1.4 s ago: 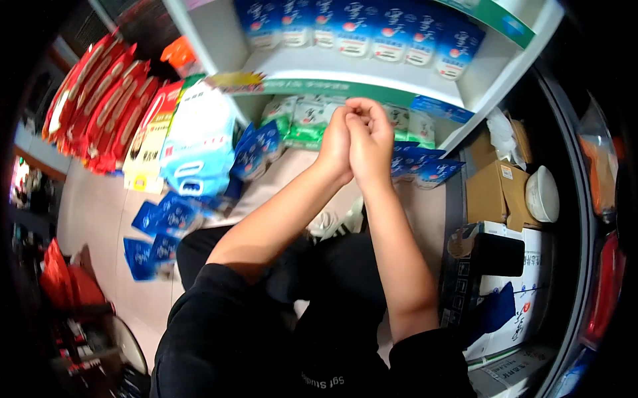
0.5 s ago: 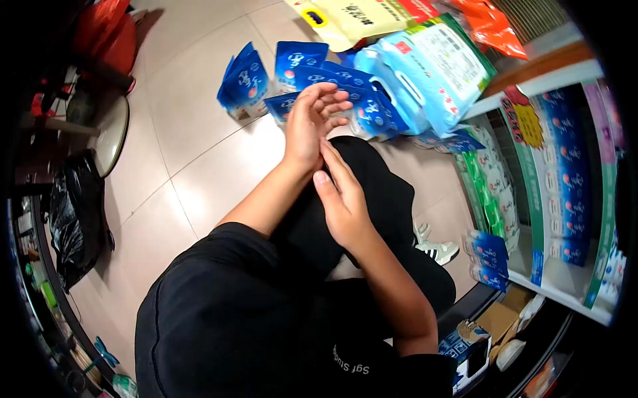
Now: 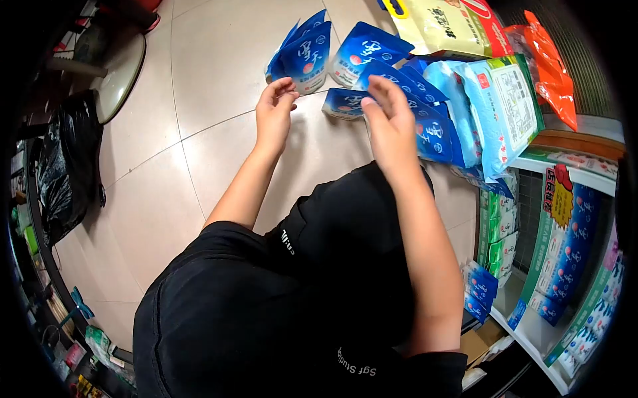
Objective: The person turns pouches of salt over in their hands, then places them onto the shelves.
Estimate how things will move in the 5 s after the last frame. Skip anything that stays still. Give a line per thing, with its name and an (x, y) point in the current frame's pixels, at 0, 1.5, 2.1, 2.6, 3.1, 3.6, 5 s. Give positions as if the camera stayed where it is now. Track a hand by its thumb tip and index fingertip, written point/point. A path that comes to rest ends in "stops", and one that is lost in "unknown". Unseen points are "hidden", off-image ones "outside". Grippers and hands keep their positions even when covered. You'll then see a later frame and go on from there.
blue and white salt pouch: (345, 103) (465, 177) (469, 247) (457, 241) (473, 238) stops
left hand: (291, 92)/(292, 82) (461, 210)/(455, 158) (490, 258)/(484, 249) (474, 238)/(465, 235) (489, 237)/(487, 230) (491, 225)/(488, 225) (487, 228)/(486, 228)
right hand: (367, 100)/(373, 79) (529, 193)/(530, 181) (492, 266)/(483, 253) (477, 256)/(471, 246) (474, 266)/(472, 252) stops

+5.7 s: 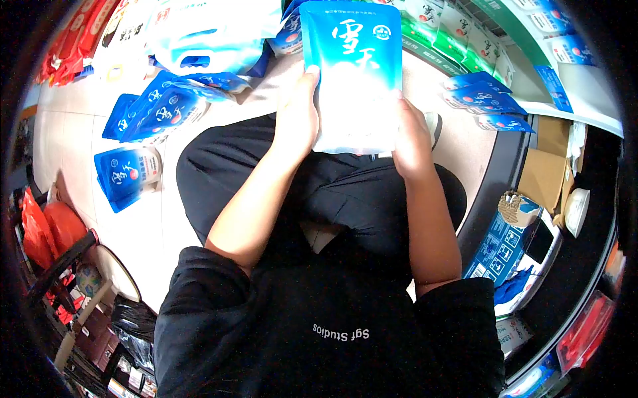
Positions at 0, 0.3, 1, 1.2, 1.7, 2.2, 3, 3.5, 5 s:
blue and white salt pouch: (354, 78) (354, 78) (363, 86) (368, 84) (369, 88) (371, 91) (359, 98) (352, 93) (357, 82)
left hand: (314, 69)/(330, 58) (312, 70)/(328, 59) (317, 72)/(334, 65) (321, 71)/(338, 63) (327, 75)/(346, 67) (345, 84)/(352, 78) (321, 77)/(373, 82) unknown
right hand: (399, 91)/(370, 92) (398, 91)/(370, 94) (401, 93)/(384, 103) (403, 99)/(389, 96) (396, 106)/(381, 100) (388, 104)/(375, 103) (400, 94)/(395, 114) (396, 93)/(376, 105) (366, 149)/(359, 121)

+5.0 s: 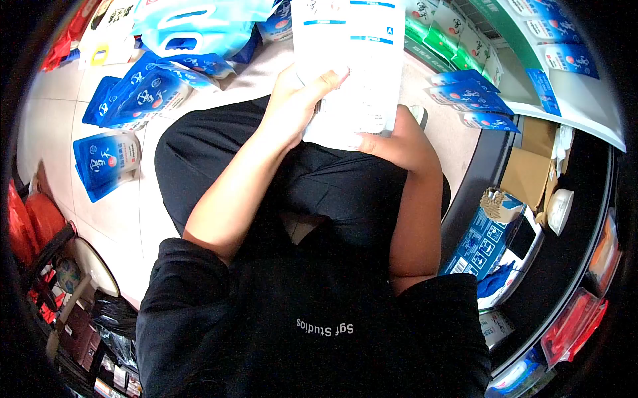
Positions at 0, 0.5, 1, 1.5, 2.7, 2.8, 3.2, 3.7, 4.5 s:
blue and white salt pouch: (349, 68) (349, 67) (348, 67) (346, 66) (343, 66) (343, 66) (343, 66) (346, 70) (362, 78)
left hand: (343, 71)/(346, 62) (327, 56)/(342, 60) (298, 49)/(328, 53) (291, 46)/(322, 44) (288, 47)/(318, 44) (287, 46)/(317, 43) (288, 47)/(317, 43) (296, 52)/(322, 53) (321, 66)/(337, 68)
right hand: (354, 136)/(348, 108) (353, 141)/(348, 109) (353, 143)/(346, 110) (353, 141)/(348, 107) (349, 151)/(343, 113) unknown

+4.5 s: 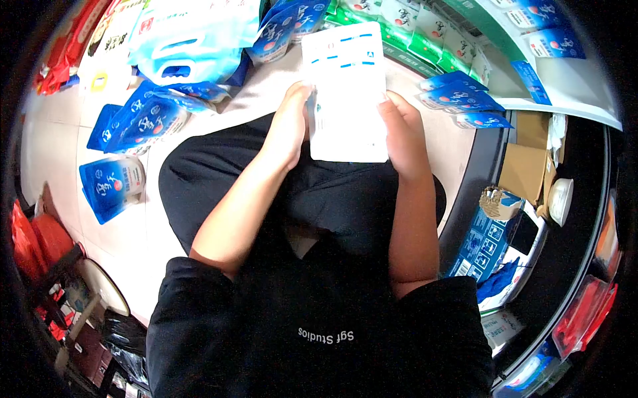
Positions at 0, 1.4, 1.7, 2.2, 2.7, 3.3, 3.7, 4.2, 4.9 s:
blue and white salt pouch: (346, 94) (340, 93) (342, 95) (347, 96) (348, 94) (357, 94) (337, 99) (339, 109) (343, 96)
left hand: (307, 86)/(323, 85) (295, 75)/(337, 77) (298, 75)/(332, 77) (298, 75)/(328, 72) (300, 77)/(329, 81) (314, 82)/(338, 92) (319, 89)/(319, 115) (356, 127)/(336, 143) (320, 95)/(326, 104)
right hand: (381, 96)/(364, 100) (398, 89)/(391, 98) (386, 88)/(363, 91) (394, 90)/(368, 90) (395, 93)/(371, 93) (407, 91)/(378, 86) (371, 87)/(349, 87) (351, 90)/(330, 104) (372, 89)/(353, 86)

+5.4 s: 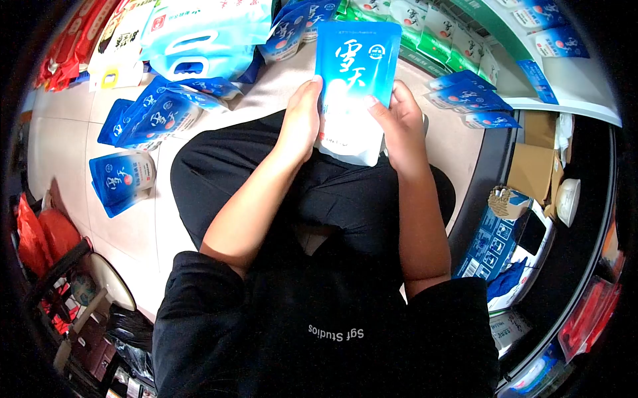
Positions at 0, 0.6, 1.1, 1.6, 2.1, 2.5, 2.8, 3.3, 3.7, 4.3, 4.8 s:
blue and white salt pouch: (355, 93) (345, 106) (349, 107) (356, 89) (424, 39) hidden hidden hidden hidden hidden hidden
left hand: (316, 78)/(335, 83) (334, 91)/(357, 111) (334, 88)/(358, 105) (335, 92)/(335, 96) (400, 71)/(382, 30) outside unknown
right hand: (371, 95)/(371, 85) (356, 116)/(356, 115) (352, 121)/(361, 118) (355, 115)/(370, 87) (424, 76)/(437, 41) outside unknown

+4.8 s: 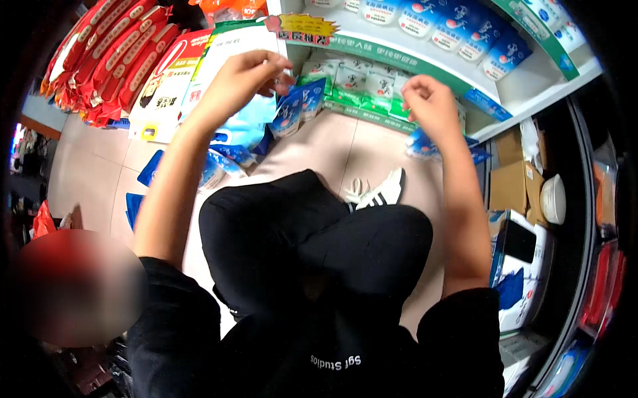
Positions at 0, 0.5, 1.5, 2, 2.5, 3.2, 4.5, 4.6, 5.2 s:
blue and white salt pouch: (420, 144) (420, 144) (420, 144) (430, 142) (413, 132) (323, 154) stops
left hand: (279, 62)/(288, 68) (292, 187)/(289, 180) (401, 151)/(402, 142) (420, 145)/(415, 143) (398, 124)/(395, 122) (292, 133)/(293, 132) (295, 133)/(305, 131) stops
right hand: (405, 90)/(404, 93) (391, 193)/(392, 192) (445, 156)/(446, 150) (446, 148)/(447, 147) (444, 127)/(443, 123) (328, 155)/(324, 153) (339, 139)/(328, 143) (344, 137)/(330, 143) (346, 139)/(332, 140)

